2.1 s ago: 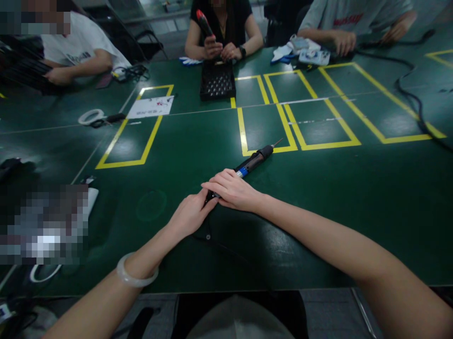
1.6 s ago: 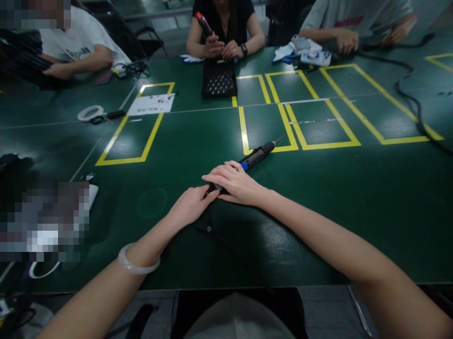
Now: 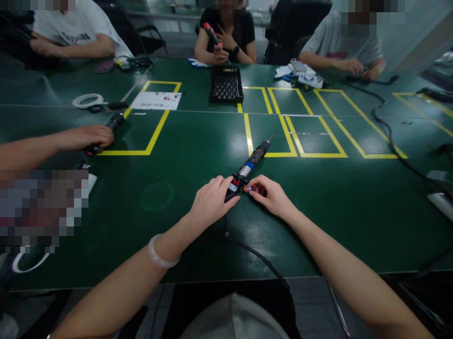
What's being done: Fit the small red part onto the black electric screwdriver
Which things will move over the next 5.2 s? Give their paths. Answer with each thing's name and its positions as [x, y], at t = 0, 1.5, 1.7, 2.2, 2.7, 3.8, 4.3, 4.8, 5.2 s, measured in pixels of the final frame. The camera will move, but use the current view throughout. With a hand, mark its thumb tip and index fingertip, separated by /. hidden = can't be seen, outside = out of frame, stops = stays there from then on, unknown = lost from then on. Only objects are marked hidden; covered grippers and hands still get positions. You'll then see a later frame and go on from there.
black electric screwdriver: [247, 168] [248, 168] [248, 167] [247, 168] [248, 167] [247, 167] [246, 165] [211, 160] [156, 145]
small red part: [248, 188] [247, 191] [247, 189] [249, 190] [245, 186] [246, 185] [258, 179] stops
left hand: [237, 197]/[233, 181] [238, 198]/[233, 180] [239, 197]/[234, 180] [239, 197]/[233, 181] [238, 198]/[233, 181] [239, 196]/[239, 176] [238, 189]/[239, 169] [198, 178]/[198, 159] [151, 160]/[143, 147]
right hand: [250, 192]/[249, 189] [246, 196]/[244, 190] [248, 195]/[242, 187] [250, 187]/[252, 188] [249, 185]/[250, 186] [250, 190]/[250, 189] [259, 183]/[261, 181] stops

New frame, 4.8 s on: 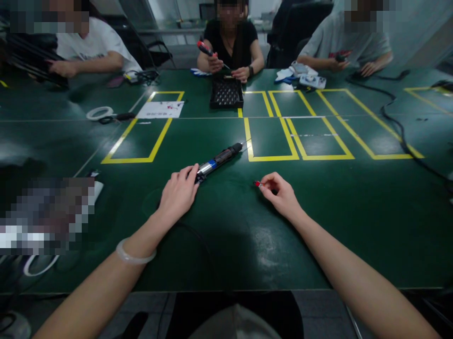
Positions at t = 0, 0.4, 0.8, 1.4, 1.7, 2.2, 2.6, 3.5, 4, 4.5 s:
black electric screwdriver: [210, 166] [157, 153] [143, 147] [141, 148] [140, 146] [144, 147] [144, 146] [189, 156] [225, 170] [231, 173]
small red part: [258, 184] [256, 185] [255, 186] [248, 182] [247, 181] [247, 183] [247, 183] [244, 183] [236, 192] [228, 195]
left hand: [197, 184]/[197, 166] [153, 167]/[146, 155] [141, 164]/[130, 153] [137, 171]/[124, 163] [135, 172]/[122, 166] [135, 173]/[127, 170] [143, 168]/[126, 159] [190, 181]/[183, 176] [221, 201]/[220, 189] [225, 206]/[223, 190]
right hand: [259, 187]/[262, 186] [259, 188]/[260, 188] [256, 190]/[258, 189] [248, 185]/[252, 184] [247, 183]/[251, 183] [247, 184]/[251, 184] [246, 185]/[250, 184] [246, 186]/[250, 186] [241, 195]/[241, 194] [231, 199]/[229, 199]

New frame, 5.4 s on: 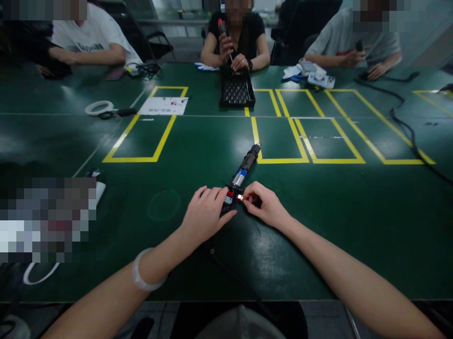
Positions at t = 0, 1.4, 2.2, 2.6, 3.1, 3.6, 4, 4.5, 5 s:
black electric screwdriver: [241, 176] [241, 176] [244, 177] [244, 176] [243, 176] [245, 177] [246, 176] [204, 163] [156, 148]
small red part: [241, 197] [245, 194] [239, 199] [239, 199] [238, 198] [237, 199] [237, 198] [198, 181] [150, 162]
left hand: [235, 211]/[228, 191] [228, 199]/[231, 193] [233, 210]/[238, 195] [232, 210]/[237, 194] [235, 208]/[236, 191] [237, 201]/[236, 183] [237, 201]/[236, 182] [199, 184]/[195, 166] [151, 164]/[147, 156]
right hand: [247, 202]/[245, 201] [246, 201]/[245, 197] [242, 204]/[240, 204] [243, 204]/[243, 203] [241, 204]/[239, 204] [248, 202]/[241, 202] [253, 194]/[248, 195] stops

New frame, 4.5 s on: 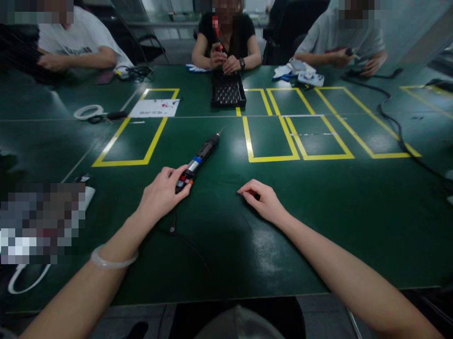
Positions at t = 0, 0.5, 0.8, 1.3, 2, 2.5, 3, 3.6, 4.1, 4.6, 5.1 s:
black electric screwdriver: [194, 164] [145, 150] [148, 150] [144, 149] [149, 149] [156, 151] [208, 165] [231, 179] stops
small red part: [190, 182] [140, 165] [146, 167] [213, 187] [228, 208] [229, 208] [234, 197] [230, 201] stops
left hand: [190, 185]/[187, 167] [141, 167]/[137, 159] [149, 168]/[141, 165] [208, 189]/[211, 185] [167, 171]/[155, 157] [159, 174]/[149, 166] [204, 193]/[198, 179] [229, 213]/[223, 194] [229, 213]/[223, 194] [228, 212]/[222, 194] [234, 208]/[224, 182]
right hand: [245, 193]/[239, 195] [244, 194]/[239, 196] [243, 195]/[238, 196] [237, 202]/[232, 196] [232, 213]/[232, 209] [232, 213]/[233, 210] [238, 201]/[238, 199] [234, 206]/[231, 207] stops

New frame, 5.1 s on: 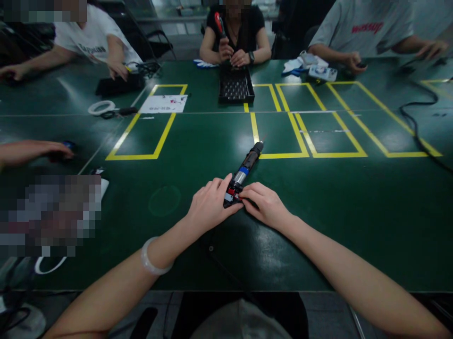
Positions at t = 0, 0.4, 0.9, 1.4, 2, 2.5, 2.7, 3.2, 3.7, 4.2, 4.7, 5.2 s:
black electric screwdriver: [242, 174] [242, 173] [218, 162] [154, 146] [147, 145] [149, 145] [149, 145] [149, 145] [150, 145] [176, 148] [233, 169] [239, 173]
small red part: [237, 196] [237, 196] [212, 181] [150, 163] [136, 159] [223, 194] [230, 205] [233, 211] [235, 210] [237, 200] [239, 196] [237, 195]
left hand: [241, 204]/[232, 177] [238, 198]/[229, 181] [214, 184]/[205, 167] [156, 162]/[140, 152] [145, 159]/[137, 158] [221, 199]/[223, 192] [226, 210]/[226, 206] [217, 199]/[217, 189] [155, 168]/[139, 162] [181, 173]/[171, 168] [229, 201]/[222, 186] [236, 209]/[229, 191]
right hand: [243, 201]/[239, 200] [247, 199]/[241, 198] [248, 198]/[243, 198] [247, 198]/[242, 200] [247, 198]/[243, 199] [238, 207]/[234, 202] [233, 215]/[231, 206] [236, 217]/[238, 211] [238, 214]/[237, 209] [241, 204]/[241, 202] [243, 201]/[241, 199] [241, 199]/[238, 199]

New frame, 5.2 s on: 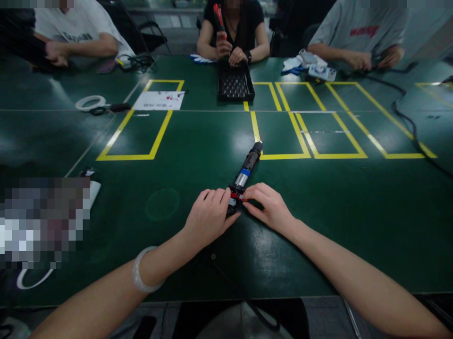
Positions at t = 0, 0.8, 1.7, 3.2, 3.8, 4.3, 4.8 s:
black electric screwdriver: [243, 176] [246, 176] [240, 171] [142, 145] [148, 145] stops
small red part: [241, 198] [237, 198] [223, 191] [140, 160] [202, 170] [234, 200] [237, 207]
left hand: [239, 213]/[231, 193] [240, 207]/[230, 180] [225, 193]/[222, 176] [146, 161]/[134, 158] [201, 174]/[202, 169] [233, 206]/[234, 201] [236, 214]/[237, 205]
right hand: [245, 203]/[242, 202] [245, 207]/[237, 202] [242, 215]/[230, 201] [251, 208]/[239, 196] [246, 209]/[237, 200] [242, 212]/[239, 202] [240, 216]/[239, 207]

